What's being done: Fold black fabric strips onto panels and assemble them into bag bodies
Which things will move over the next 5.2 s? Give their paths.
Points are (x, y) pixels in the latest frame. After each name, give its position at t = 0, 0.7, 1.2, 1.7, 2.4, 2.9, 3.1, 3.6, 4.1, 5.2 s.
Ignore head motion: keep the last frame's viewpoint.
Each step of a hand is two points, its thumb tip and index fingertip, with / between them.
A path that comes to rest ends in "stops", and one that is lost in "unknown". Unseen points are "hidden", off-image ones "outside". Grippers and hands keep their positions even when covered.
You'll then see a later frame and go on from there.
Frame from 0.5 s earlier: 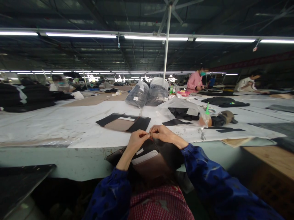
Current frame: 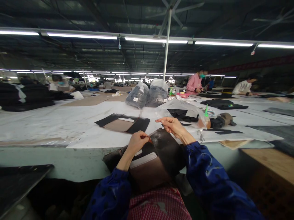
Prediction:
black and tan bag panel: (147, 166) (145, 166) (144, 165) (155, 161) (157, 165) (157, 165) (156, 165) (160, 166) (158, 166) (154, 176)
black fabric strip: (174, 123) (174, 123) (174, 123) (174, 123) (174, 123) (174, 123) (174, 123) (174, 123) (172, 126) (186, 104)
left hand: (148, 138)/(149, 139) (148, 139)/(147, 141) (131, 120)/(135, 122) (121, 132)/(126, 126) (140, 136)/(139, 140) (139, 135)/(138, 140) (141, 138)/(139, 142) (139, 136)/(137, 142) (145, 139)/(142, 142) (135, 160)/(135, 157)
right hand: (157, 125)/(155, 125) (150, 141)/(147, 136) (150, 136)/(152, 138) (161, 131)/(163, 134) (141, 140)/(143, 139) (139, 141)/(142, 137) (139, 142)/(142, 137) (168, 128)/(166, 128) (169, 125)/(167, 121) (190, 94)/(189, 97)

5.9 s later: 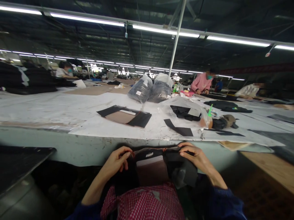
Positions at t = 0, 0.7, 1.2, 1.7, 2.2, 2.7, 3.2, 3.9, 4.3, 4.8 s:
black and tan bag panel: (151, 167) (152, 167) (151, 167) (152, 170) (155, 161) (151, 161) (149, 160) (150, 159) (151, 157) (150, 156)
black fabric strip: (186, 168) (186, 165) (200, 156) (183, 165) (157, 172) (136, 175) (135, 178) stops
left hand: (133, 152)/(134, 154) (133, 151)/(129, 148) (133, 154)/(132, 155) (136, 154)/(135, 162) (143, 148)/(143, 153) (138, 148)/(137, 161) (138, 148)/(136, 163) (138, 150)/(134, 164) (142, 162)/(141, 163) (137, 167)/(143, 161)
right hand: (181, 153)/(180, 154) (178, 150)/(180, 153) (200, 139)/(200, 138) (189, 155)/(185, 155) (163, 167)/(161, 163) (143, 168)/(136, 164) (143, 167)/(135, 164) (144, 169)/(135, 165) (144, 168)/(134, 164) (142, 167)/(133, 163)

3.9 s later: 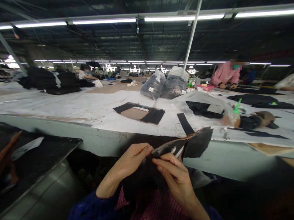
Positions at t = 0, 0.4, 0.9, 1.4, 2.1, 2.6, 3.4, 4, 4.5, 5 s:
black and tan bag panel: (166, 156) (168, 154) (166, 153) (165, 154) (163, 160) (164, 161) (159, 161) (155, 163) (152, 164) (153, 164)
black fabric strip: (152, 172) (153, 174) (152, 174) (151, 169) (143, 168) hidden hidden hidden hidden hidden
black fabric strip: (185, 124) (185, 124) (185, 124) (185, 124) (185, 124) (185, 124) (186, 122) (203, 121) (167, 162) (161, 164)
left hand: (154, 146)/(150, 159) (159, 158)/(157, 159) (153, 162)/(159, 157) (149, 154)/(152, 154) (141, 155)/(143, 160) (172, 161)/(171, 156) (160, 141)/(156, 149) (155, 135)/(152, 146) (157, 138)/(152, 151) (158, 139)/(150, 151)
right hand: (160, 165)/(151, 160) (160, 164)/(150, 159) (158, 163)/(149, 158) (160, 160)/(153, 155) (187, 140)/(184, 132) (182, 155)/(176, 158) (191, 122)/(189, 123) (201, 115)/(198, 116) (165, 154)/(160, 153) (162, 157)/(155, 152)

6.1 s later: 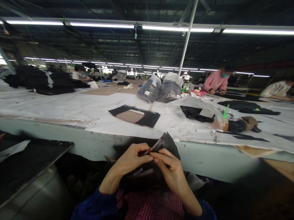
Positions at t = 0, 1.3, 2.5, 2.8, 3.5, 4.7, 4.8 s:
black and tan bag panel: (146, 169) (150, 170) (151, 113) (138, 110) (138, 121) stops
black fabric strip: hidden hidden (153, 108) (128, 99) (124, 115) stops
black fabric strip: (156, 170) (164, 172) (145, 153) (151, 135) (150, 135) (153, 122) (150, 120)
left hand: (156, 157)/(149, 159) (154, 158)/(154, 162) (126, 105)/(123, 105) (123, 117)/(124, 112) (135, 136)/(145, 126) (153, 120)/(147, 123) (153, 114)/(146, 119)
right hand: (155, 158)/(148, 154) (158, 155)/(156, 143) (213, 135)/(214, 127) (167, 152)/(168, 134) (162, 149)/(164, 159) (159, 136)/(159, 137) (159, 136)/(159, 137)

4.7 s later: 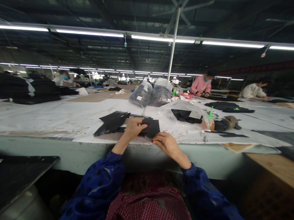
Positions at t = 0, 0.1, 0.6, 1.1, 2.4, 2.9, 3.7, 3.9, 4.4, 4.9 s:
black and tan bag panel: (130, 128) (130, 128) (136, 129) (136, 130) (137, 130) (137, 130) (136, 129) (136, 130) (134, 129) (133, 129)
black fabric strip: (117, 123) (117, 123) (126, 125) (126, 125) (127, 126) (127, 126) (125, 127) stops
black fabric strip: (145, 127) (142, 126) (151, 126) (151, 123) (152, 123) (151, 123) (150, 125) (150, 125) (150, 125) (148, 123)
left hand: (146, 125)/(140, 129) (145, 119)/(139, 124) (152, 136)/(152, 137) (161, 140)/(161, 140) (160, 139)/(160, 140) (161, 140)/(160, 141) (153, 139)/(153, 140) (152, 139)/(152, 141) (152, 139)/(150, 140) (151, 140)/(149, 137)
right hand: (153, 141)/(152, 141) (153, 141)/(152, 142) (175, 132)/(171, 136) (168, 138)/(165, 139) (169, 140)/(167, 137) (173, 138)/(171, 134) (163, 140)/(163, 137) (163, 140)/(163, 137) (160, 142)/(163, 137) (152, 142)/(160, 139)

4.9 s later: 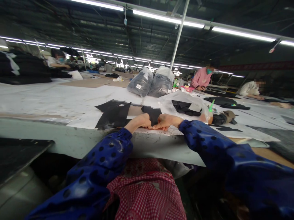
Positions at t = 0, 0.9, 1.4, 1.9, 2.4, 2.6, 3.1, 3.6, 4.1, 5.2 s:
black and tan bag panel: (132, 116) (139, 117) (140, 118) (139, 118) (139, 116) (142, 117) (143, 118) (143, 118) (144, 117) (146, 117)
black fabric strip: (122, 115) (129, 116) (130, 116) (130, 116) (130, 115) (133, 116) (134, 113) (135, 113) stops
black fabric strip: (147, 112) (154, 112) (155, 113) (155, 114) (154, 113) (155, 112) (156, 113) (155, 111) stops
left hand: (150, 128)/(149, 126) (155, 130)/(155, 129) (153, 127)/(152, 131) (153, 127)/(152, 131) (154, 128)/(152, 131) (158, 127)/(155, 130) (150, 128)/(149, 128) (150, 127)/(148, 129) (150, 128)/(148, 130) (144, 126)/(143, 129)
right hand: (151, 131)/(159, 128) (161, 131)/(160, 127) (160, 130)/(160, 126) (158, 130)/(159, 126) (157, 125)/(161, 124) (158, 122)/(160, 122) (157, 129)/(159, 126) (155, 129)/(158, 126) (151, 131)/(158, 127) (151, 128)/(153, 127)

